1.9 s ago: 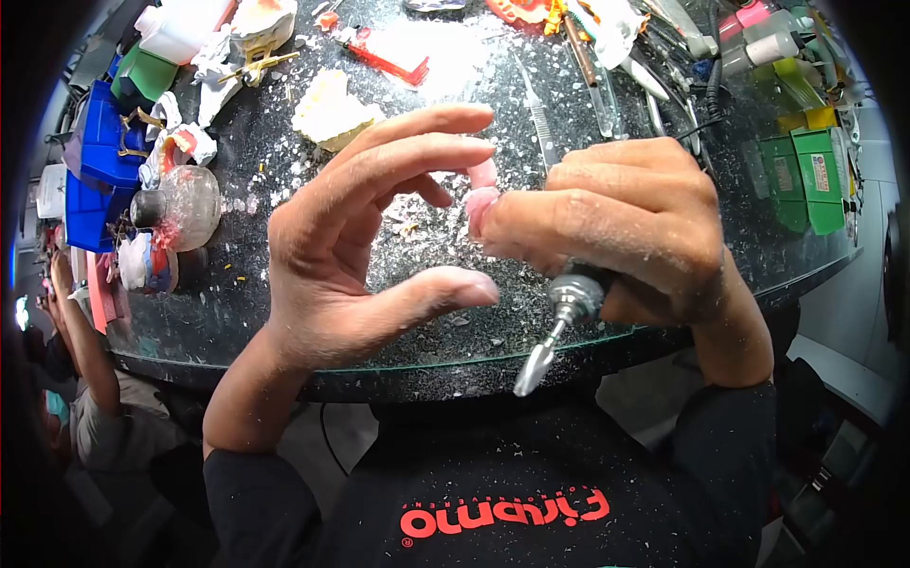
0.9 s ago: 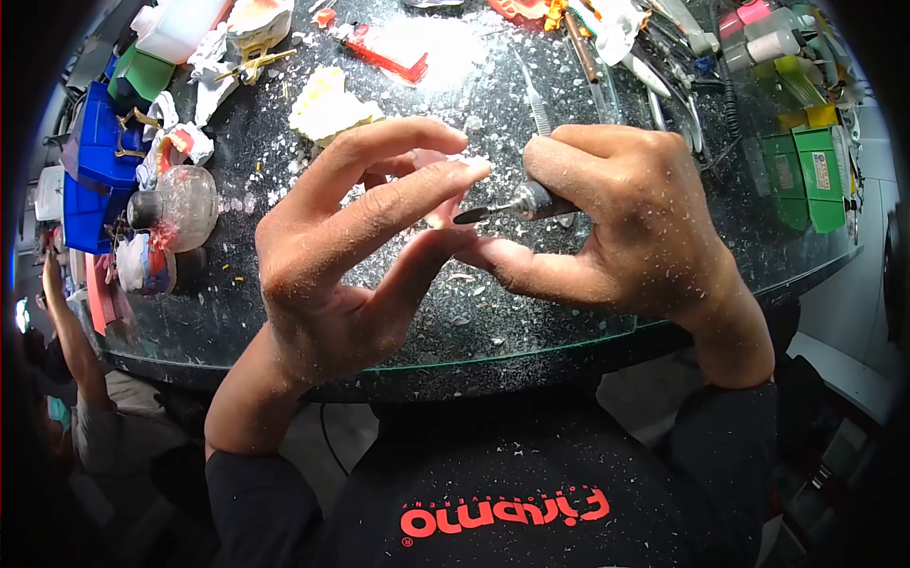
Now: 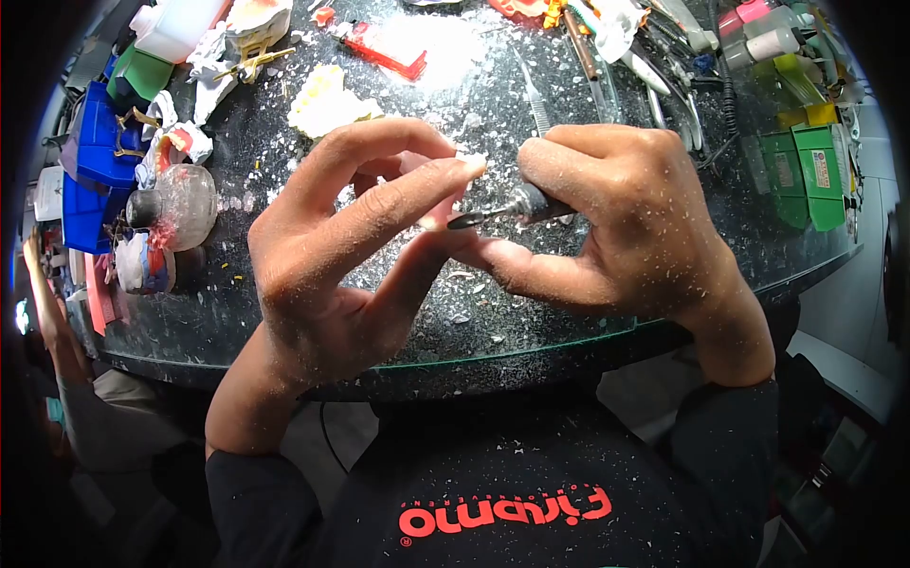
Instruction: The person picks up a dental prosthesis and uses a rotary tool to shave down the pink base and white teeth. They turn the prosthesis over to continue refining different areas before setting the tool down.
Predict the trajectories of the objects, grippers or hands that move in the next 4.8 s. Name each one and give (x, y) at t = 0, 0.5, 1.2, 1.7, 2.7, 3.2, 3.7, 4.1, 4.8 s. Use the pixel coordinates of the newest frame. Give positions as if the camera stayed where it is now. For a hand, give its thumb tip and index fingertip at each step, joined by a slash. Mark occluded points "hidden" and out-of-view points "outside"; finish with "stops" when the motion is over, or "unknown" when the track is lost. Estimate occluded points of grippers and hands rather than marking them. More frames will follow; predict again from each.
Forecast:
pink dental prosthesis with white teeth: (438, 209) (435, 206) (383, 169) (374, 172) (421, 161) (431, 166) (437, 171) (444, 182) (430, 193)
left hand: (470, 235)/(477, 160) (464, 228)/(464, 154) (446, 211)/(441, 148) (450, 211)/(440, 147) (441, 206)/(441, 177) (458, 215)/(443, 182) (450, 213)/(433, 181) (446, 221)/(426, 188) (436, 211)/(404, 155)
right hand: (505, 249)/(556, 201) (500, 247)/(558, 197) (486, 233)/(574, 194) (484, 232)/(569, 193) (485, 245)/(580, 201) (481, 246)/(583, 203) (491, 247)/(573, 201) (492, 250)/(575, 201) (479, 238)/(566, 203)

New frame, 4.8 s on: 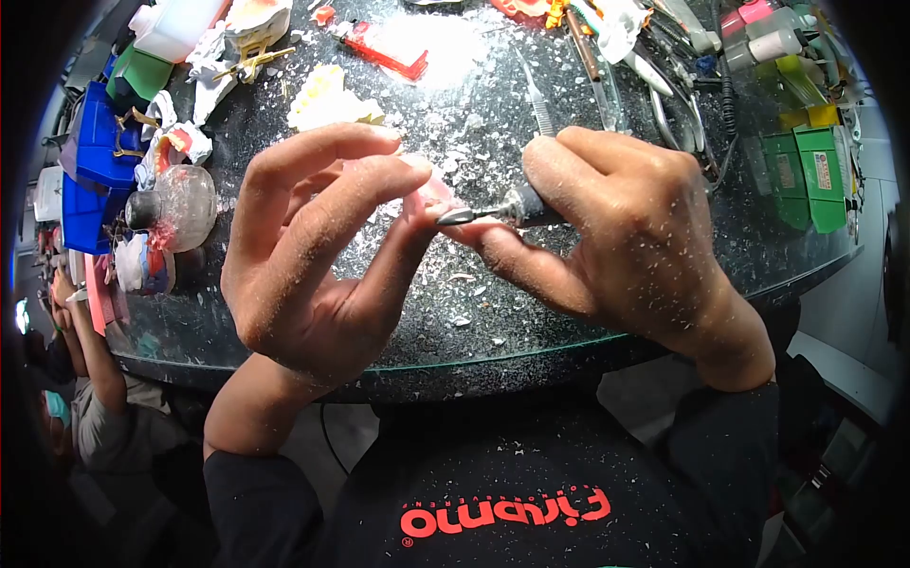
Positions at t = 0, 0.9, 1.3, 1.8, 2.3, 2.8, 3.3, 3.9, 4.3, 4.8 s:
pink dental prosthesis with white teeth: (431, 196) (424, 186) (420, 193) (419, 198) (427, 205) (439, 201) (459, 203) (472, 219) (478, 214) (468, 219)
rotary tool with metal bur: (536, 204) (565, 168) (545, 182) (542, 192) (538, 206) (567, 163) (557, 196) (558, 192) (560, 211) (583, 269)
left hand: (437, 214)/(404, 158) (433, 218)/(408, 143) (426, 215)/(415, 156) (428, 216)/(411, 160) (439, 220)/(417, 167) (437, 230)/(414, 185) (450, 222)/(440, 198) (457, 230)/(447, 212) (463, 238)/(455, 209) (466, 285)/(472, 154)
right hand: (480, 241)/(568, 206) (482, 239)/(578, 179) (474, 252)/(565, 194) (479, 254)/(567, 202) (483, 251)/(569, 204) (484, 255)/(580, 182) (491, 250)/(587, 200) (494, 253)/(577, 194) (506, 228)/(522, 157) (511, 243)/(503, 168)

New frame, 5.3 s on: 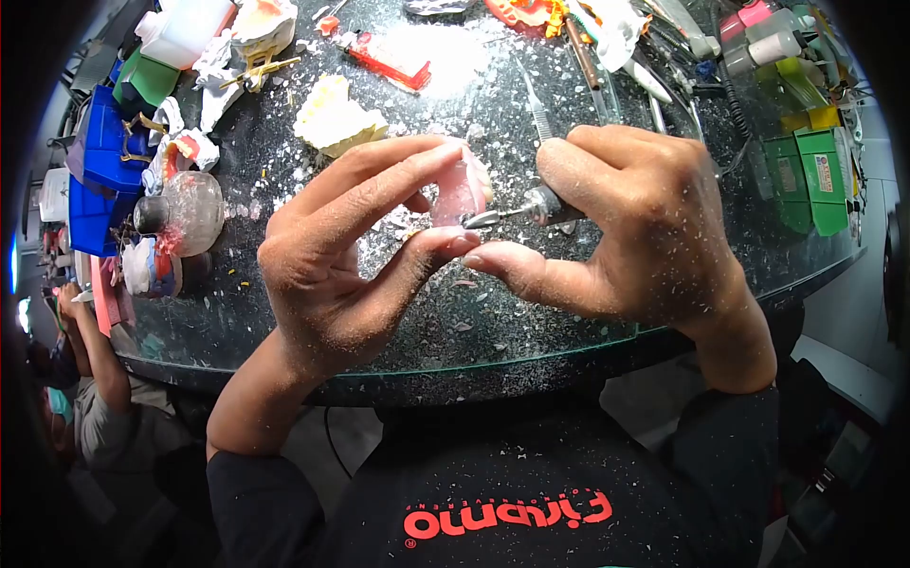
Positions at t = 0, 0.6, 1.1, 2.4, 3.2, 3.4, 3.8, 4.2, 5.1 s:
rotary tool with metal bur: (555, 203) (558, 201) (564, 190) (567, 246) (555, 162) (552, 186) (556, 189) (562, 184) (550, 199)
left hand: (452, 241)/(445, 151) (458, 242)/(460, 159) (456, 242)/(454, 161) (458, 249)/(454, 171) (457, 247)/(449, 122) (457, 236)/(433, 119) (442, 231)/(435, 129) stops
right hand: (500, 264)/(575, 192) (490, 272)/(581, 197) (493, 265)/(591, 204) (503, 205)/(506, 167) (494, 257)/(543, 153) (480, 269)/(569, 198) (485, 261)/(581, 207) (483, 257)/(585, 202) (479, 268)/(581, 199)

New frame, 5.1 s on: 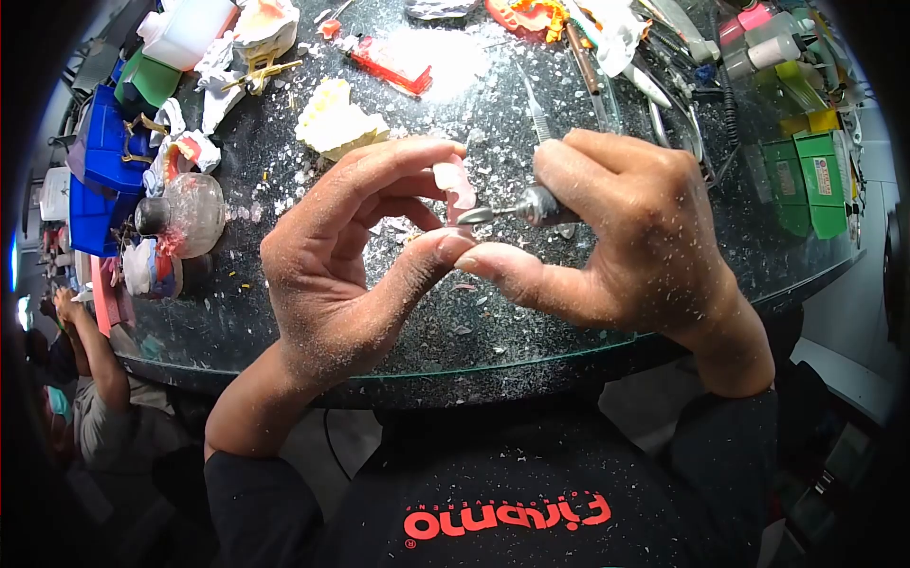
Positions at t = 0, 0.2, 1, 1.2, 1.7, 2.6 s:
pink dental prosthesis with white teeth: (456, 190) (458, 194) (457, 199) (458, 203) (454, 197) (412, 177)
rotary tool with metal bur: (550, 204) (550, 203) (552, 191) (552, 196) (564, 193) outside
left hand: (460, 246)/(433, 138) (461, 252)/(439, 141) (465, 255)/(440, 132) (464, 255)/(437, 137) (445, 243)/(439, 143) (395, 181)/(429, 151)
right hand: (479, 272)/(581, 204) (477, 278)/(579, 204) (483, 270)/(565, 194) (484, 278)/(572, 210) (488, 275)/(582, 207) outside

